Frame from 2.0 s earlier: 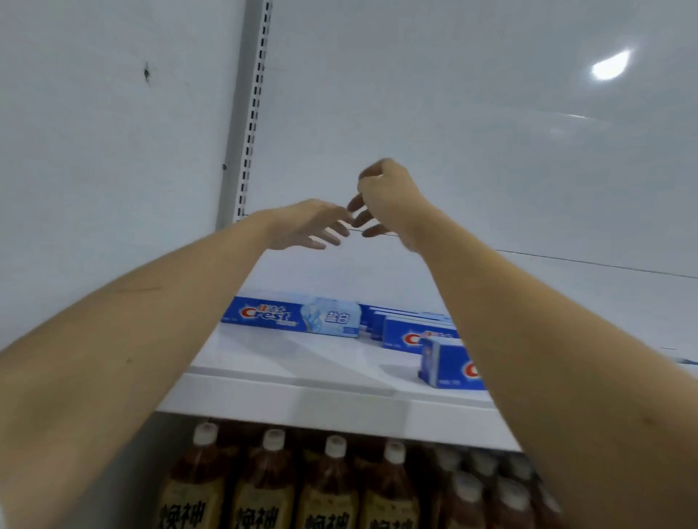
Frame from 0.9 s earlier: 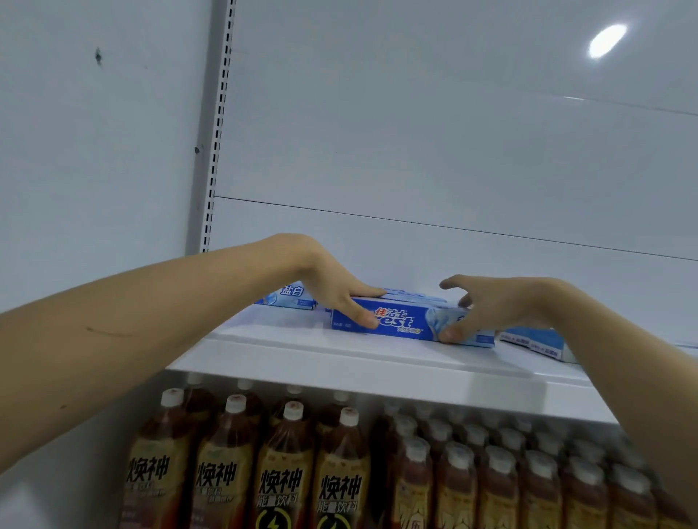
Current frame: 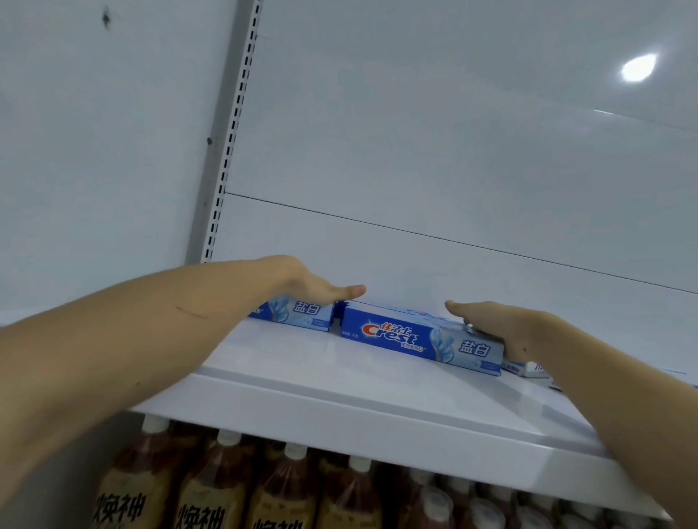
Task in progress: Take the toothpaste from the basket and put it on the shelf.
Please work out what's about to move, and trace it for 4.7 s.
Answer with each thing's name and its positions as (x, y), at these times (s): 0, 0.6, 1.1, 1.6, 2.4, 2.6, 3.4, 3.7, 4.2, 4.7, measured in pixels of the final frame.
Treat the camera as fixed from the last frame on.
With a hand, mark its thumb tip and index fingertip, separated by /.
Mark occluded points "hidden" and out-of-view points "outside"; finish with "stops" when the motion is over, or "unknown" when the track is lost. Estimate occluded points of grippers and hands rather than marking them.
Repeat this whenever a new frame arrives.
blue Crest toothpaste box: (421, 338) (404, 340) (400, 341) (400, 341) (414, 339) stops
left hand: (375, 296)/(336, 298) (379, 270)/(352, 281) unknown
right hand: (443, 300)/(454, 323) (439, 299)/(452, 308) (454, 311)/(445, 320) (483, 329)/(465, 331) (437, 299)/(449, 313) (429, 301)/(441, 317) (350, 292)/(351, 299) (349, 298)/(338, 298) (364, 290)/(354, 285) (462, 357)/(427, 309)

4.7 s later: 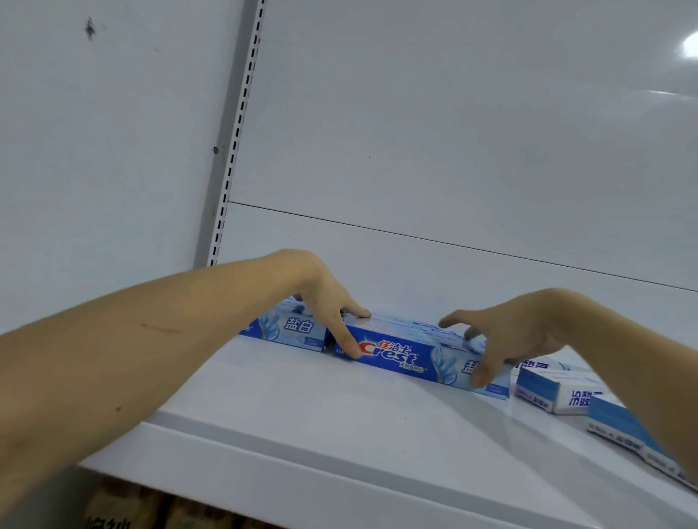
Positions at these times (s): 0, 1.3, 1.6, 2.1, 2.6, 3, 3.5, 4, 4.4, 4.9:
white and blue toothpaste box: hidden hidden hidden hidden outside outside outside (676, 440) (695, 444) (635, 421)
left hand: (361, 356)/(366, 312) (257, 271)/(226, 297) (249, 262)/(222, 292) (267, 240)/(240, 243) (694, 332)/(648, 314) outside (663, 471)/(677, 423) outside/(636, 399) outside/(659, 397) (641, 378)/(573, 356)
right hand: (477, 386)/(441, 326) (446, 307)/(457, 343) (452, 319)/(463, 350) (492, 258)/(486, 270) outside/(673, 312) outside outside/(659, 405) outside/(686, 412) outside outside/(683, 390)

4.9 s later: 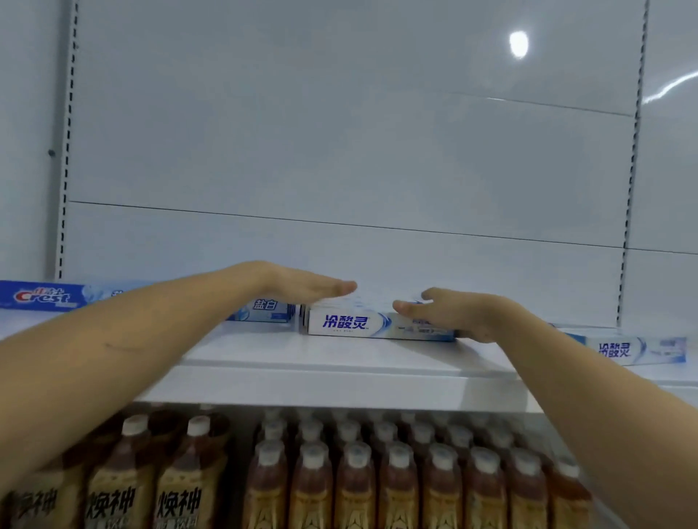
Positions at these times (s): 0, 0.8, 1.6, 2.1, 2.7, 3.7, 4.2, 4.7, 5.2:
white and blue toothpaste box: (380, 323) (395, 334) (395, 334) (385, 326) (371, 325) (364, 323) (362, 324) (363, 319) (365, 319)
left hand: (353, 288)/(346, 287) (309, 294)/(323, 291) (303, 290)/(304, 287) (316, 280)/(287, 289) (323, 281)/(302, 308) (304, 272)/(277, 318) (313, 245)/(297, 256) (346, 316)/(334, 297) (346, 318)/(334, 293)
right hand: (388, 305)/(417, 298) (412, 288)/(413, 295) (397, 277)/(402, 280) (415, 300)/(423, 307) (411, 301)/(412, 307) (381, 286)/(392, 301) (399, 266)/(412, 273) (417, 315)/(421, 325) (407, 305)/(409, 288)

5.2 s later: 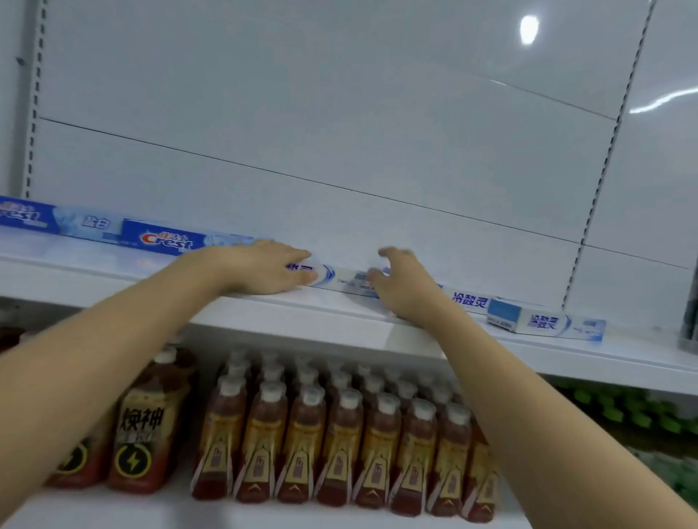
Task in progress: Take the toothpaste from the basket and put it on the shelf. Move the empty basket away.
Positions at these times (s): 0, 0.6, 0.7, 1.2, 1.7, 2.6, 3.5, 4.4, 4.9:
white and blue toothpaste box: (336, 278) (269, 262) (269, 262) (269, 262) (269, 262) (269, 262) (269, 262) (269, 262) hidden
white and blue toothpaste box: (560, 324) (560, 324) (564, 326) (479, 302) (443, 298) (454, 297) (454, 297) (454, 297) hidden
left hand: (316, 269)/(309, 247) (584, 320)/(543, 284) (578, 334)/(543, 295) (464, 297)/(453, 278) (426, 260)/(373, 265) (403, 261)/(352, 264) (396, 219)/(356, 227) outside/(336, 477) outside
right hand: (374, 264)/(379, 250) (594, 282)/(578, 278) (611, 309)/(583, 294) (507, 314)/(516, 312) (473, 276)/(474, 289) (471, 267)/(469, 280) (437, 231)/(441, 236) (386, 513)/(363, 459) outside

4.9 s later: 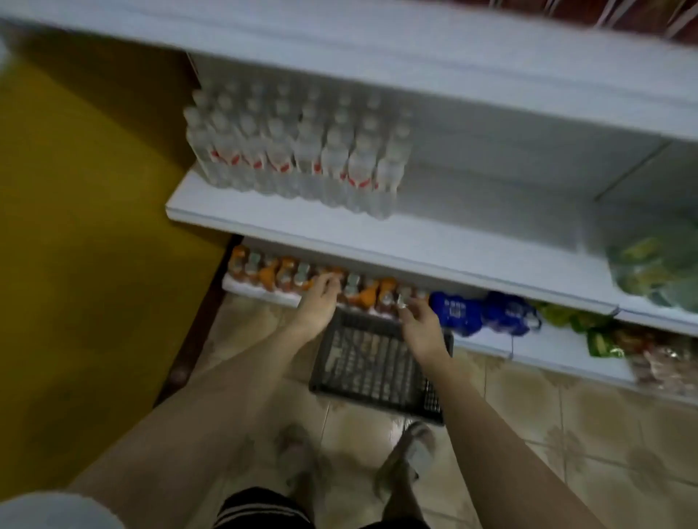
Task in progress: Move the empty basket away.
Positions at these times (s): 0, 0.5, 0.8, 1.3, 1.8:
dark gray plastic basket: (380, 365) (385, 363) (387, 364) (338, 392) (230, 411)
left hand: (335, 279)/(339, 278) (332, 352)/(317, 344) (319, 361)/(317, 353) (279, 411)/(274, 414) (178, 468)/(178, 471)
right hand: (401, 308)/(397, 302) (436, 380)/(452, 373) (439, 377)/(449, 375) (390, 373)/(393, 365) (271, 359)/(272, 347)

